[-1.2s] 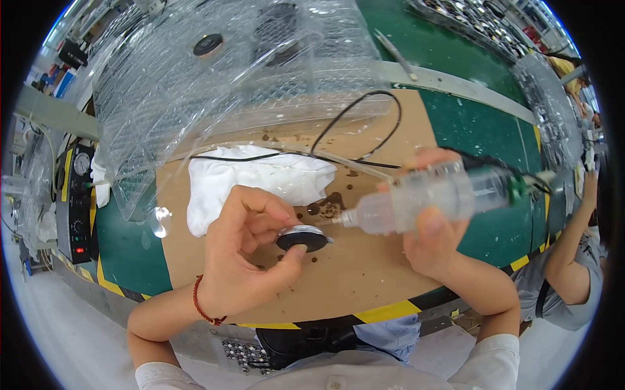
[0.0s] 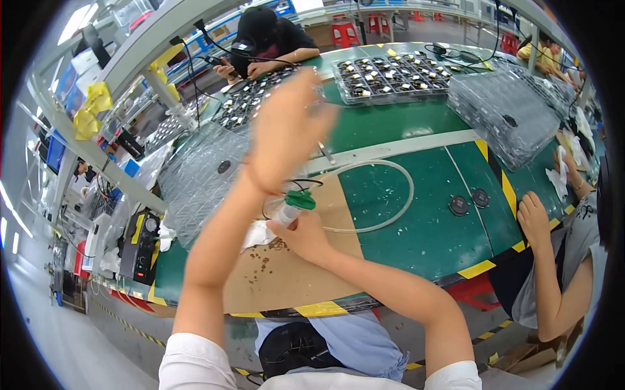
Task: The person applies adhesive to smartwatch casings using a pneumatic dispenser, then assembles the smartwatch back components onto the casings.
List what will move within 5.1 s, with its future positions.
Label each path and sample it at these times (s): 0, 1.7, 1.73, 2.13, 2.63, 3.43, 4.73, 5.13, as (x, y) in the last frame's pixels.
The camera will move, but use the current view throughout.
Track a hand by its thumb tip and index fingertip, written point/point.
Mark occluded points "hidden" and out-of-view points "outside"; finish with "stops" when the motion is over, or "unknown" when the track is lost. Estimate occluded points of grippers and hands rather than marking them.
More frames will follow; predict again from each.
clear adhesive dispenser syringe with green cap: (291, 210) (307, 230) (306, 231) (307, 234) (308, 230) stops
round rose-gold smartwatch casing: (224, 167) (278, 259) (279, 260) (280, 262) (277, 259) stops
left hand: (325, 118)/(316, 95) (273, 264)/(276, 250) (272, 265)/(276, 251) (274, 266)/(278, 252) (275, 263)/(277, 247) (275, 261)/(271, 247) (276, 264)/(269, 238) (274, 259)/(272, 240)
right hand: (267, 227)/(278, 230) (293, 233)/(311, 215) (291, 236)/(310, 216) (290, 242)/(310, 217) (291, 236)/(312, 214) stops

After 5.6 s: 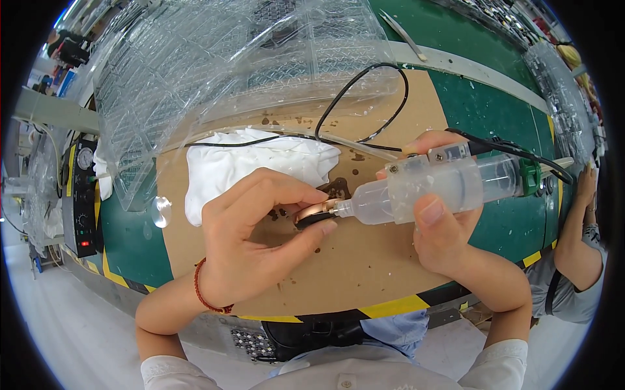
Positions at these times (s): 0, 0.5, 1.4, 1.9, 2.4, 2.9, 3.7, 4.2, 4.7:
left hand: (320, 224)/(317, 198) (319, 229)/(308, 202) (317, 234)/(296, 193) (317, 226)/(314, 186) (316, 227)/(317, 197) (322, 231)/(314, 198) (317, 224)/(316, 195) (315, 228)/(302, 189) (313, 233)/(294, 186)

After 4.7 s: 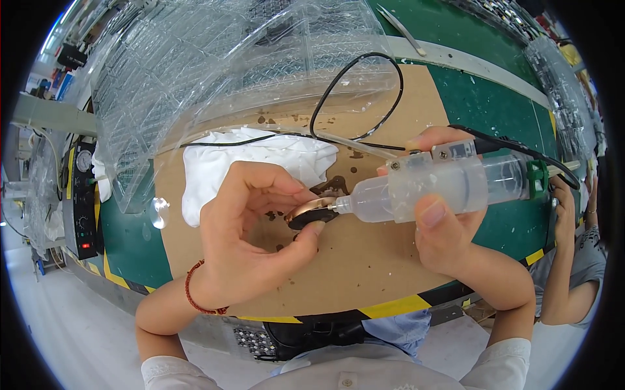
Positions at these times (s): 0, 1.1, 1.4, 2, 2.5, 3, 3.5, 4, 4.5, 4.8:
clear adhesive dispenser syringe with green cap: (440, 189) (361, 108) (355, 102) (366, 75) (378, 115) (377, 94) (325, 92) (356, 111) (383, 130) (383, 158)
round rose-gold smartwatch casing: (312, 214) (385, 255) (537, 226) (527, 178) stops
empty clear plastic tray: (182, 79) (182, 79) (182, 79) (182, 79) (138, 49) hidden hidden (575, 106) (566, 98) (566, 98)
clear plastic tray of black watches: (279, 37) (279, 37) (279, 37) (279, 37) (279, 37) (279, 37) (279, 37) (279, 37) (279, 37) (233, 27)
left hand: (312, 233)/(291, 187) (380, 259)/(384, 205) (537, 226)/(542, 199) (582, 172)/(599, 187) (202, 96)/(182, 45) (242, 300)/(445, 154) unknown
right hand: (422, 211)/(419, 136) (344, 133)/(348, 136) (352, 107)/(357, 119) (311, 133)/(322, 119) (341, 137)/(345, 130) (325, 147)/(338, 131) (307, 127)/(324, 116) (342, 143)/(322, 116) (346, 148)/(356, 128) (349, 179)/(359, 143)

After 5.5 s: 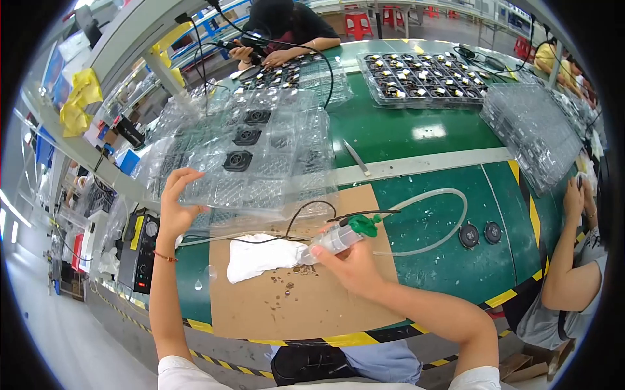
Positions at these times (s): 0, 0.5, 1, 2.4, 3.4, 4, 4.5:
clear plastic tray of black watches: (234, 151) (239, 166) (247, 169) stops
black rectangular smartwatch casing: (237, 161) (240, 174) (248, 170) (311, 278) hidden (309, 279) (310, 280)
left hand: (203, 208)/(202, 176) (197, 200)/(213, 187) (246, 180)/(238, 165) (293, 298)/(308, 257) unknown
right hand: (315, 251)/(322, 234) (320, 251)/(328, 231) (322, 248)/(328, 232) (327, 244)/(334, 223) (327, 237)/(332, 221) stops

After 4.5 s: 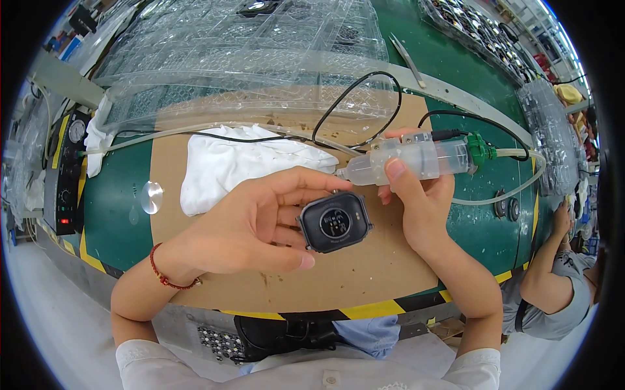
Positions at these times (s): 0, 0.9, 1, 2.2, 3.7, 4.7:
clear adhesive dispenser syringe with green cap: (414, 162) (417, 162) (416, 162) (400, 181) (413, 151) (412, 148)
black rectangular smartwatch casing: (335, 222) (298, 184) (299, 184) (319, 214) (326, 220) (315, 215)
clear protective screen film: hidden (298, 183) (299, 183) (323, 215) (387, 223) (388, 220)
left hand: (320, 264)/(344, 187) (270, 143)/(342, 189) (270, 143)/(342, 187) (303, 172)/(351, 204) (306, 190)/(349, 221) (334, 227)/(338, 227)
right hand: (392, 158)/(390, 134) (394, 160)/(392, 139) (393, 160)/(390, 139) (352, 214)/(380, 136) (402, 200)/(401, 107) (399, 196)/(398, 103)

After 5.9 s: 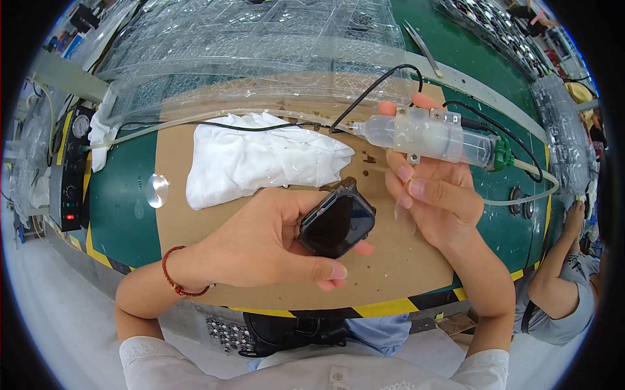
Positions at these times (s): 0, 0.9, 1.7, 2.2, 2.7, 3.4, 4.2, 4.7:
clear protective screen film: (404, 214) hidden (403, 213) (404, 213) (396, 208) (385, 202) (381, 203) (381, 205)
left hand: (344, 277)/(360, 225) (345, 282)/(366, 218) (348, 279)/(367, 222) (340, 259)/(363, 209) (346, 261)/(363, 190) (345, 272)/(361, 197) (340, 266)/(365, 193) (329, 256)/(357, 192)

